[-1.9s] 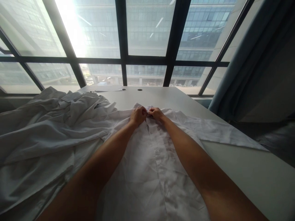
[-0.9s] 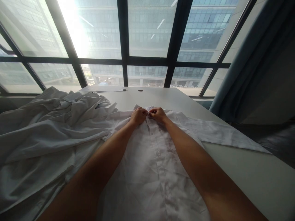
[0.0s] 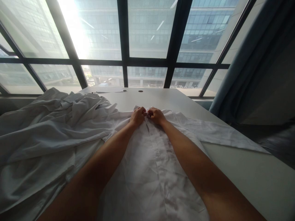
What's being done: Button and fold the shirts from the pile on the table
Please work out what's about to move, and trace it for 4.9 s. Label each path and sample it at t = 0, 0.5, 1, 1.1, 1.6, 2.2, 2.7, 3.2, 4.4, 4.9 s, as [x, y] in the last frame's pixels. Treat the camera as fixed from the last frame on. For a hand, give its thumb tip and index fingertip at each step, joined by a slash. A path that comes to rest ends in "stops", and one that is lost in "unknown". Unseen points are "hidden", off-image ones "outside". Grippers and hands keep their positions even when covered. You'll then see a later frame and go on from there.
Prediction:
left hand: [146, 113]/[146, 112] [146, 114]/[148, 114] [147, 115]/[147, 115] [147, 114]/[147, 114] [145, 114]/[144, 111] [144, 115]/[141, 110] [141, 113]/[138, 108] [142, 123]/[144, 123] [147, 120]/[148, 121] [147, 120]/[149, 120]
right hand: [149, 115]/[147, 114] [151, 112]/[148, 113] [149, 113]/[148, 112] [149, 113]/[149, 112] [153, 112]/[151, 109] [153, 113]/[153, 110] [152, 111]/[155, 107] [149, 124]/[149, 124] [150, 121]/[149, 123] [147, 122]/[149, 122]

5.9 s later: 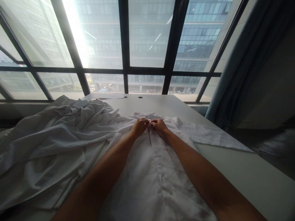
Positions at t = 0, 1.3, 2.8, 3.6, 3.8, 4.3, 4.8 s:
left hand: [149, 123]/[150, 124] [147, 123]/[149, 123] [147, 124]/[149, 124] [146, 125]/[149, 125] [145, 124]/[149, 124] [146, 125]/[142, 119] [143, 119]/[142, 116]
right hand: [151, 123]/[150, 124] [148, 125]/[148, 124] [149, 124]/[148, 123] [149, 124]/[147, 123] [150, 124]/[148, 124] [152, 125]/[151, 120] [150, 119]/[150, 114]

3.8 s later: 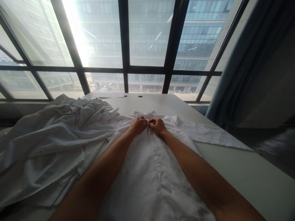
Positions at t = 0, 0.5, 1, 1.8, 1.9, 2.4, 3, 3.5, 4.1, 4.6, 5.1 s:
white button-up shirt: [153, 153] [152, 153] [151, 152] [151, 150] [151, 150] [150, 149] [151, 160] [155, 171] [157, 170] [156, 170] [155, 171]
left hand: [145, 123]/[148, 123] [145, 124]/[142, 118] [143, 118]/[142, 115] [135, 113]/[135, 110] [135, 112]/[135, 109] [144, 123]/[143, 119] [143, 135]/[142, 128] [148, 178]/[150, 177] [162, 183]/[162, 178] [160, 178]/[160, 175] [161, 178]/[159, 176]
right hand: [150, 123]/[148, 123] [152, 124]/[151, 119] [150, 118]/[150, 114] [152, 117]/[152, 115] [153, 117]/[152, 114] [150, 117]/[149, 116] [156, 145]/[156, 138] [160, 182]/[163, 180] [167, 178]/[164, 177] stops

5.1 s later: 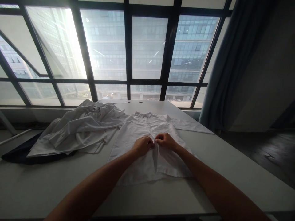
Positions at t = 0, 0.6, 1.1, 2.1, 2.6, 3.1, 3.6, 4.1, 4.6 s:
left hand: [154, 144]/[153, 144] [152, 142]/[153, 143] [152, 144]/[155, 139] [152, 143]/[154, 142] [152, 142]/[153, 143] [151, 142]/[152, 143] [152, 143]/[153, 143] [151, 147]/[153, 146] [152, 153]/[152, 140]
right hand: [156, 141]/[155, 142] [154, 145]/[155, 145] [153, 143]/[154, 144] [157, 145]/[153, 144] [155, 144]/[154, 145] [155, 145]/[153, 146] [156, 144]/[153, 145] [156, 149]/[153, 145] [154, 146]/[153, 136]

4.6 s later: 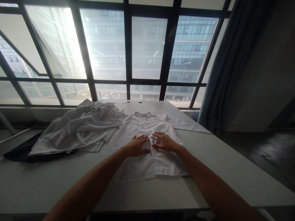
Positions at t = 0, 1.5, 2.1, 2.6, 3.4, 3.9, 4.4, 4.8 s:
left hand: [150, 152]/[150, 139] [135, 136]/[132, 131] [119, 123]/[118, 123] unknown
right hand: [153, 145]/[152, 136] [164, 136]/[167, 132] [176, 127]/[179, 124] [177, 123]/[179, 125] [160, 123]/[162, 120] [167, 135]/[169, 133] stops

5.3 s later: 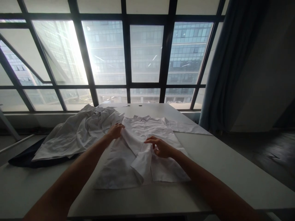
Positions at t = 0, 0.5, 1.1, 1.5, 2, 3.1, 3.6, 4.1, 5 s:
left hand: [120, 132]/[126, 129] [115, 127]/[116, 126] [116, 130]/[115, 126] [122, 144]/[118, 134] [121, 132]/[121, 134] [124, 123]/[121, 125] [123, 127]/[120, 127] [121, 127]/[120, 128] [128, 134]/[124, 129]
right hand: [154, 151]/[143, 144] [153, 154]/[140, 146] [147, 153]/[146, 151] [150, 154]/[146, 152] [147, 157]/[147, 156] [147, 156]/[143, 149] [146, 155]/[143, 148] [145, 145]/[144, 143] [138, 120]/[137, 119]

